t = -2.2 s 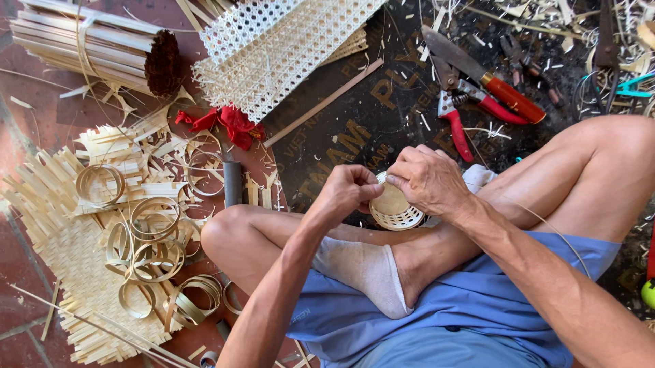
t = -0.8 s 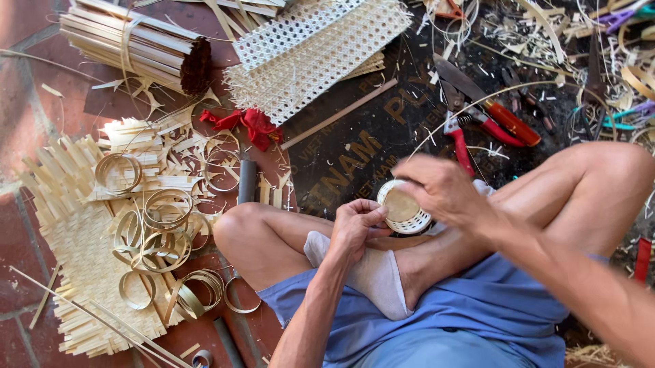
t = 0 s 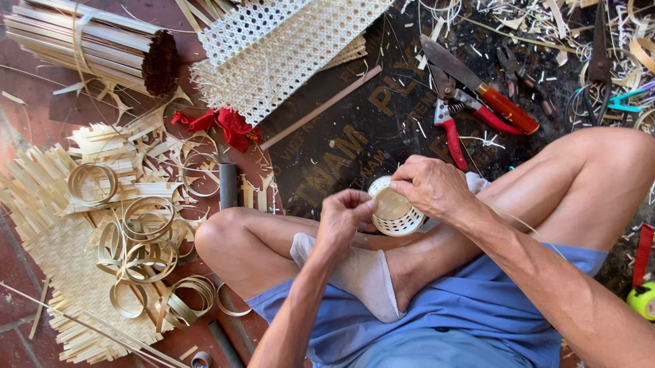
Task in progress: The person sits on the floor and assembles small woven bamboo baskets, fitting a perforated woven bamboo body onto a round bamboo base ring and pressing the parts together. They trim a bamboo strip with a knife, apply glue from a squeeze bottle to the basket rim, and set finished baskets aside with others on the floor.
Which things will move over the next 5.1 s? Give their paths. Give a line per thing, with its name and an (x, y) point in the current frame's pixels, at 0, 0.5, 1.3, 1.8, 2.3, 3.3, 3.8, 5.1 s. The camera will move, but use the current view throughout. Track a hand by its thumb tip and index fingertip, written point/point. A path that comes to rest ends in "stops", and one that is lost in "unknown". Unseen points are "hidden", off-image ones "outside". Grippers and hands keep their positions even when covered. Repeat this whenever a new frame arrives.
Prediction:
small woven bamboo basket: (395, 209) (400, 215) (403, 219) (390, 204) (392, 202) (398, 211) (395, 208) (401, 225)
long thin bamboo strip: (517, 221) (538, 223) (527, 227) (465, 112) (454, 103) (465, 96) (500, 225) hidden
left hand: (376, 200)/(373, 203) (381, 199)/(377, 201) (392, 199)/(387, 202) (380, 211)/(378, 211) (377, 210)/(376, 210) (378, 210)/(375, 211) (379, 205)/(376, 207) (382, 211)/(379, 213)
right hand: (393, 185)/(396, 184) (397, 190)/(398, 185) (397, 192)/(401, 188) (378, 199)/(376, 199) (373, 198)/(376, 198) (382, 189)/(388, 182) (390, 185)/(392, 183) (394, 198)/(394, 194)

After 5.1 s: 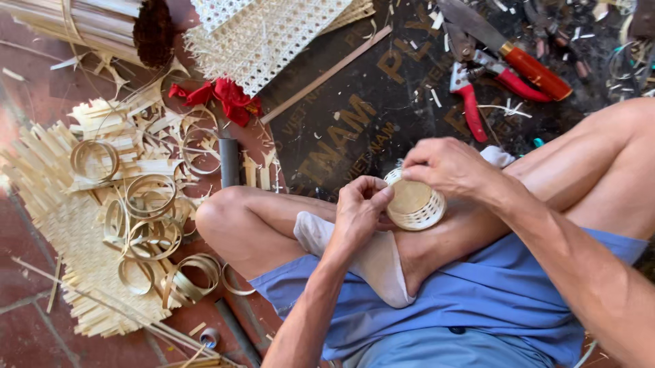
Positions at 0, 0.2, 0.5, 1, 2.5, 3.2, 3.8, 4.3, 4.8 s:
small woven bamboo basket: (414, 201) (415, 197) (415, 200) (413, 200) (400, 206) (383, 198) (377, 203) (364, 191) (362, 188)
long thin bamboo strip: hidden hidden hidden hidden (558, 332) (540, 320) (524, 308) (488, 191) (456, 90)
left hand: (393, 186)/(390, 190) (389, 192)/(386, 195) (396, 184)/(394, 184) (402, 181)/(398, 182) (392, 186)/(385, 188) (368, 184)/(365, 187) (363, 188)/(359, 189) (355, 198)/(345, 195) (346, 191)/(339, 189)
right hand: (407, 172)/(407, 168) (398, 175)/(402, 170) (403, 176)/(404, 176) (418, 174)/(420, 173) (402, 179)/(399, 177) (389, 173)/(387, 175) (370, 179)/(375, 177) (369, 176)/(369, 176) (359, 147)/(363, 143)

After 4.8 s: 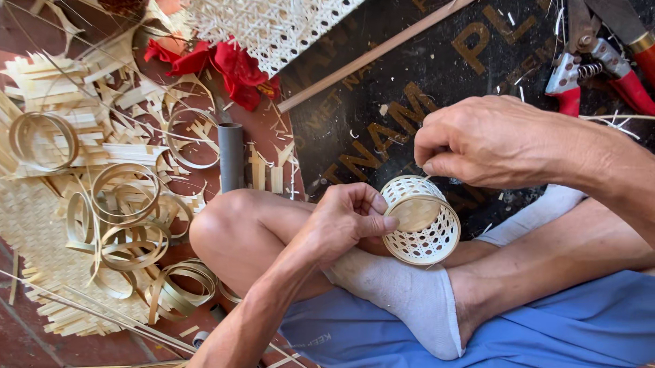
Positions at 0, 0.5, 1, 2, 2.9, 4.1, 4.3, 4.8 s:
small woven bamboo basket: (419, 221) (426, 229) (461, 232) (482, 227) (493, 223) (498, 221) (503, 220) (511, 222)
long thin bamboo strip: (604, 117) (580, 112) (644, 216) outside outside outside (513, 207) (512, 218)
left hand: (397, 223)/(384, 216) (400, 220)/(392, 212) (433, 230)/(432, 223) (449, 223)/(449, 217) (464, 225)/(460, 212) (473, 235)/(475, 209) (468, 241)/(479, 213) (466, 246)/(480, 221)
right hand: (429, 174)/(430, 166) (418, 187)/(418, 177) (465, 212)/(465, 201) (492, 194)/(493, 187) (516, 196)/(527, 189) (527, 191)/(515, 177) (539, 200)/(524, 186) (557, 219)/(542, 205)

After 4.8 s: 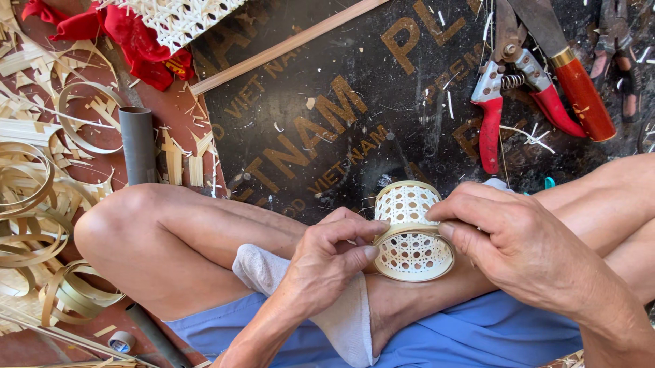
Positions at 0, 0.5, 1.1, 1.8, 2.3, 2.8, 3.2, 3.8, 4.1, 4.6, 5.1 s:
small woven bamboo basket: (412, 232) (410, 228) (418, 248) (414, 239) (413, 235) (411, 233) (410, 233) (392, 211) (388, 212) (405, 221) (397, 240)
long thin bamboo strip: (414, 228) (459, 107) (498, 112) (487, 78) (483, 49) (462, 77) (476, 61) (465, 7) (458, 11) (468, 27) (540, 135)
left hand: (373, 254)/(387, 229) (382, 240)/(386, 222) (374, 261)/(382, 245) (370, 234)/(377, 223) (370, 229)/(375, 220) (371, 220)/(375, 213) (371, 221)/(376, 215) (359, 221)/(361, 208) (355, 221)/(356, 206) (358, 250)/(362, 231) (368, 273)/(365, 259)
right hand: (450, 232)/(439, 217) (440, 223)/(444, 205) (458, 248)/(451, 248) (466, 239)/(457, 218) (460, 229)/(455, 202) (450, 226)/(451, 197) (466, 221)/(458, 200) (436, 222)/(437, 194) (435, 213)/(432, 190) (456, 250)/(463, 229) (438, 262)/(444, 240)

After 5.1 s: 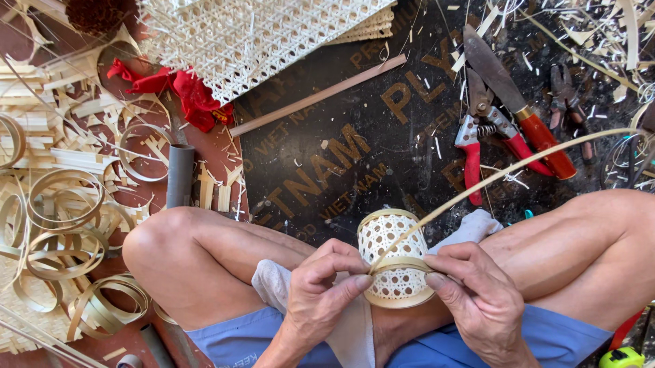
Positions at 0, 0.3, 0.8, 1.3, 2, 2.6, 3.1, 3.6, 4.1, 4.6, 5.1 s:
small woven bamboo basket: (395, 258) (395, 274) (399, 282) (402, 273) (399, 264) (398, 238) (395, 284) (371, 238) (378, 239) (378, 243) (385, 249)
long thin bamboo strip: (501, 174) (506, 215) (514, 283) (519, 240) (413, 106) (345, 113) (364, 108) (418, 94) (467, 69) (520, 211) (548, 245)
left hand: (371, 285)/(368, 273) (379, 309)/(374, 296) (391, 336)/(379, 317) (397, 311)/(386, 289) (390, 260)/(376, 252) (364, 245)/(361, 217) (352, 304)/(354, 282) (343, 239)/(347, 222) (350, 238)/(351, 230) (357, 242)/(356, 235) (366, 252)/(362, 242)
right hand: (430, 278)/(434, 258) (435, 295)/(439, 282) (440, 318)/(450, 301) (427, 305)/(436, 287) (411, 258)/(414, 248) (426, 232)/(427, 227) (443, 286)/(445, 266) (400, 249)/(407, 224) (381, 171)/(375, 147) (386, 215)/(406, 211) (391, 227)/(413, 227)

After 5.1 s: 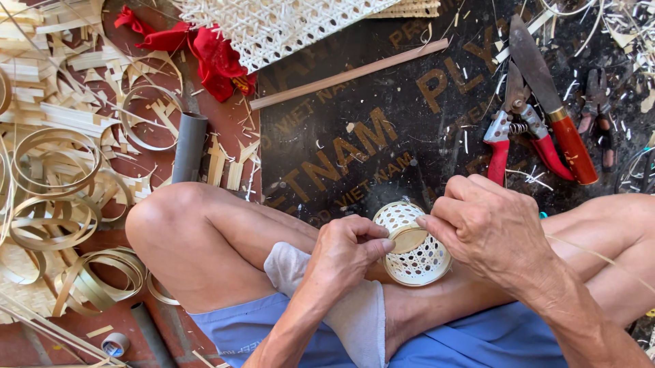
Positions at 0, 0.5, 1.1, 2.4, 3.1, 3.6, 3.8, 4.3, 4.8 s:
small woven bamboo basket: (411, 243) (414, 252) (409, 262) (414, 267) (415, 269) (420, 276) (417, 270) (420, 272) (417, 265)
long thin bamboo strip: (588, 251) (548, 336) (547, 350) (511, 358) outside (633, 179) (556, 136) (487, 98) (502, 151)
left hand: (389, 245)/(383, 235) (399, 240)/(396, 231) (399, 239)/(396, 234) (393, 252)/(409, 246) (396, 266)/(413, 245) (392, 270)/(410, 246) (385, 265)/(399, 249) (389, 270)/(403, 244) (385, 268)/(406, 240)
right hand: (423, 222)/(447, 224) (431, 237)/(438, 234) (422, 248)/(432, 252) (455, 266)/(457, 265) (444, 295)/(456, 293) (439, 243)/(448, 243) (409, 243)/(413, 237) (417, 238)/(428, 231) (575, 135)/(586, 119)

